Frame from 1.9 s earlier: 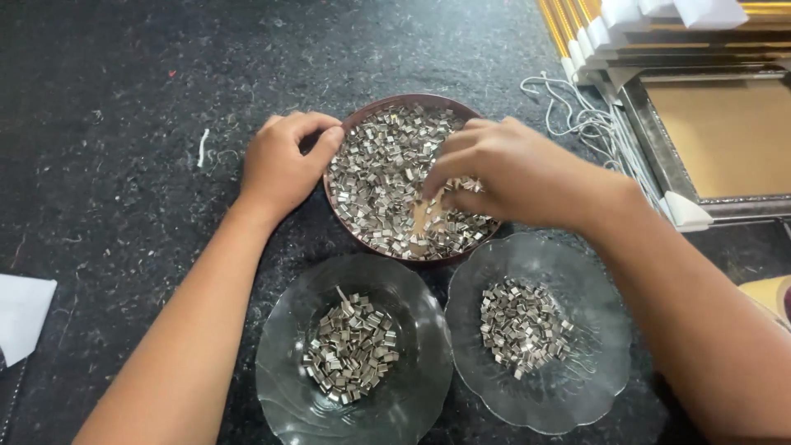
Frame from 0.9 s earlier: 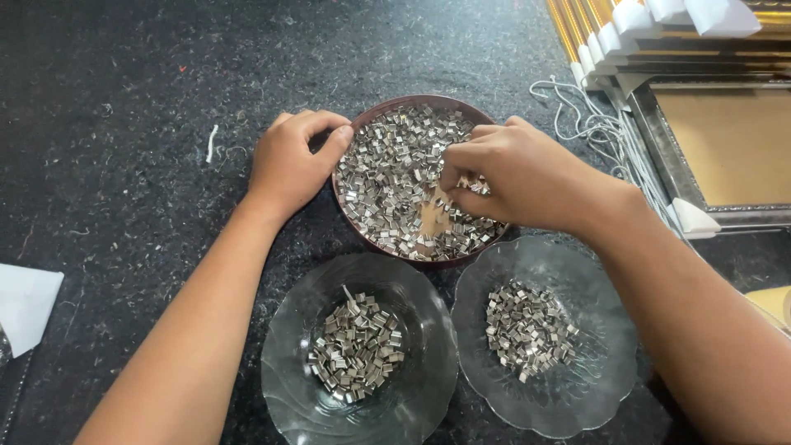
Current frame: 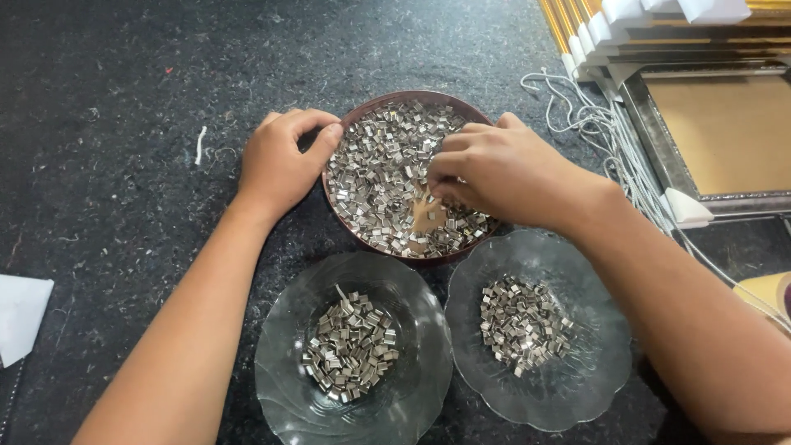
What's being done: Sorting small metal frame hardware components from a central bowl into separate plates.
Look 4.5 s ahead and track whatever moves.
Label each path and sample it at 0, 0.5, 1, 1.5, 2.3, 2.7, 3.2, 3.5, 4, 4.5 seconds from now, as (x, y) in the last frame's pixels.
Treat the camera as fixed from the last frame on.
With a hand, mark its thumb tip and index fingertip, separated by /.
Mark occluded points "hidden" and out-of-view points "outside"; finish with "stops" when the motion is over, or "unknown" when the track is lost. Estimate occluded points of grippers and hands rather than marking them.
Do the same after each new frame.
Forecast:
small silver metal clips: (431, 192) (568, 239) hidden hidden hidden hidden hidden hidden hidden hidden
right hand: (436, 194)/(437, 194) (578, 256)/(550, 243) (463, 193)/(408, 214) (451, 186)/(408, 185) (424, 233)/(403, 218) (429, 219)/(425, 212) (429, 214)/(410, 203) (442, 199)/(425, 187) (428, 225)/(406, 213) (479, 181)/(471, 180)

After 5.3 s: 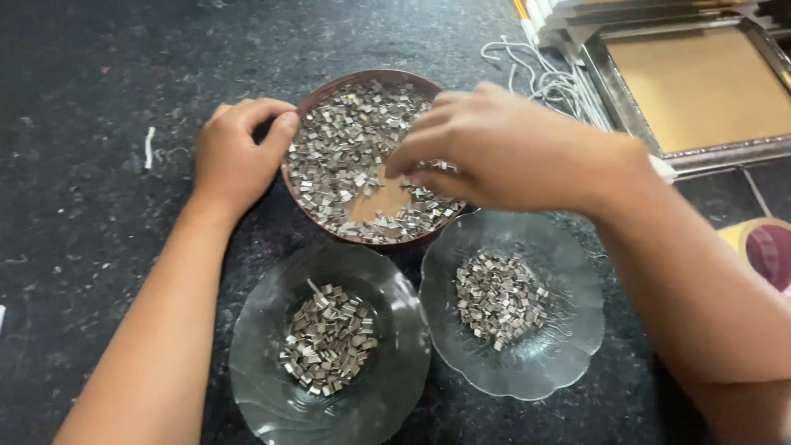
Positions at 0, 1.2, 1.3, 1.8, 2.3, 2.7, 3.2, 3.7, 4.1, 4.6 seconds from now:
left hand: (288, 118)/(297, 118) (284, 111)/(293, 108) (286, 110)/(294, 96) (288, 114)/(294, 99) (283, 111)/(294, 99) (282, 112)/(294, 100) (282, 113)/(292, 99) (283, 114)/(292, 101) (286, 115)/(294, 100) (286, 116)/(299, 98)
right hand: (410, 191)/(382, 183) (355, 152)/(352, 150) (341, 163)/(336, 158) (351, 141)/(359, 126) (336, 151)/(326, 149) (337, 149)/(336, 146) (338, 151)/(340, 148) (331, 172)/(325, 168) (324, 169)/(319, 166) (531, 229)/(519, 208)

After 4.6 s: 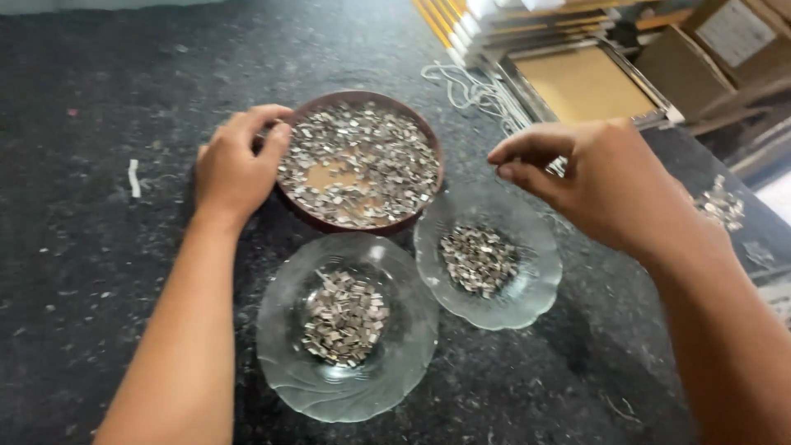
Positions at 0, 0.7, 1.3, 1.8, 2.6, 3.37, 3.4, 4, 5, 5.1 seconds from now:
small silver metal clips: hidden hidden hidden hidden hidden hidden hidden hidden (330, 177) (348, 161)
left hand: (282, 130)/(288, 116) (274, 117)/(284, 115) (265, 108)/(279, 113) (260, 105)/(279, 112) (259, 104)/(278, 111) (263, 105)/(278, 114) (263, 105)/(279, 114) (265, 105)/(279, 114) (268, 108)/(282, 115) (273, 112)/(285, 113)
right hand: (504, 178)/(491, 168) (402, 163)/(387, 157) (341, 148)/(329, 149) (341, 184)/(347, 176) (312, 160)/(309, 165) (315, 170)/(310, 179) (319, 172)/(314, 179) (333, 178)/(324, 182) (330, 177)/(329, 169) (351, 174)/(358, 166)

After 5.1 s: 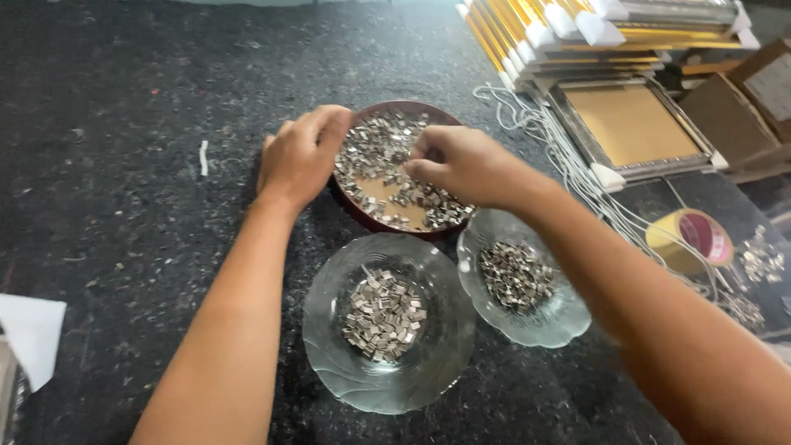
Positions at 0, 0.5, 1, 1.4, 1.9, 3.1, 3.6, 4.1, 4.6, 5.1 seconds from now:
small silver metal clips: (407, 167) (576, 227) hidden hidden hidden hidden hidden hidden hidden hidden
right hand: (408, 179)/(414, 173) (575, 236)/(556, 236) (431, 193)/(405, 200) (435, 194)/(423, 188) (448, 182)/(440, 171) (432, 193)/(423, 199) (429, 202)/(427, 206) (427, 195)/(433, 189) (423, 178)/(416, 187) (403, 198)/(394, 201)

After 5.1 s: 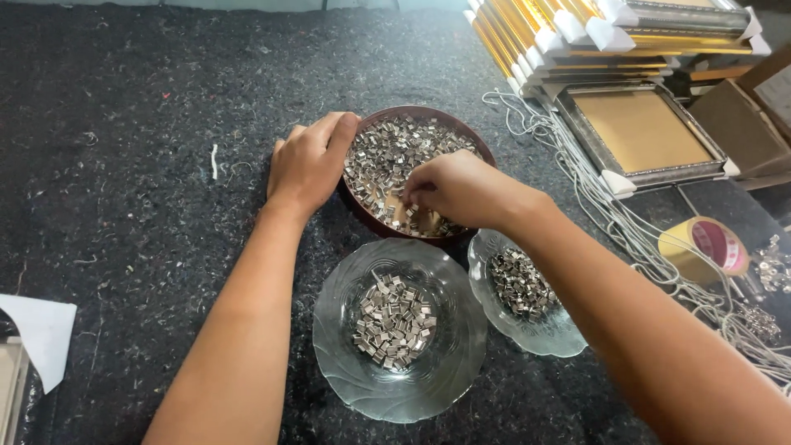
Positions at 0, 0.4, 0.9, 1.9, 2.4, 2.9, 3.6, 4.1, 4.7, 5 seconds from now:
small silver metal clips: hidden hidden hidden hidden hidden hidden (449, 139) (451, 134) (435, 150) (429, 165)
right hand: (414, 204)/(404, 207) (409, 219)/(402, 215) (419, 224)/(421, 221) (500, 158)/(477, 144) (436, 120)/(413, 109) (445, 160)/(439, 157) (454, 145)/(449, 138) (459, 138)/(449, 129) (435, 158)/(434, 154) (433, 164)/(431, 158)

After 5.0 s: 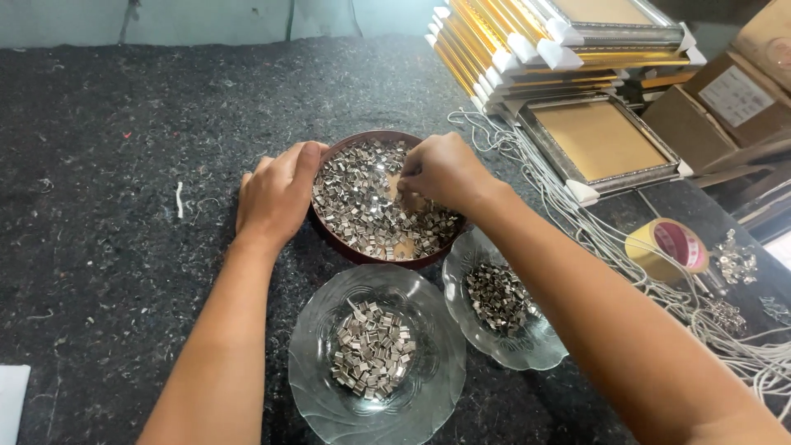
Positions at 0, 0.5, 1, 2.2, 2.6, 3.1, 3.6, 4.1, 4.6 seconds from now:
small silver metal clips: (399, 187) (422, 170) hidden (401, 203) (445, 190) hidden hidden hidden hidden
right hand: (403, 185)/(401, 179) (424, 144)/(413, 160) (401, 185)/(399, 182) (398, 205)/(399, 198) (450, 179)/(455, 184) (565, 282)/(567, 289) (393, 229)/(365, 231) (385, 185)/(371, 184) (406, 203)/(398, 200)

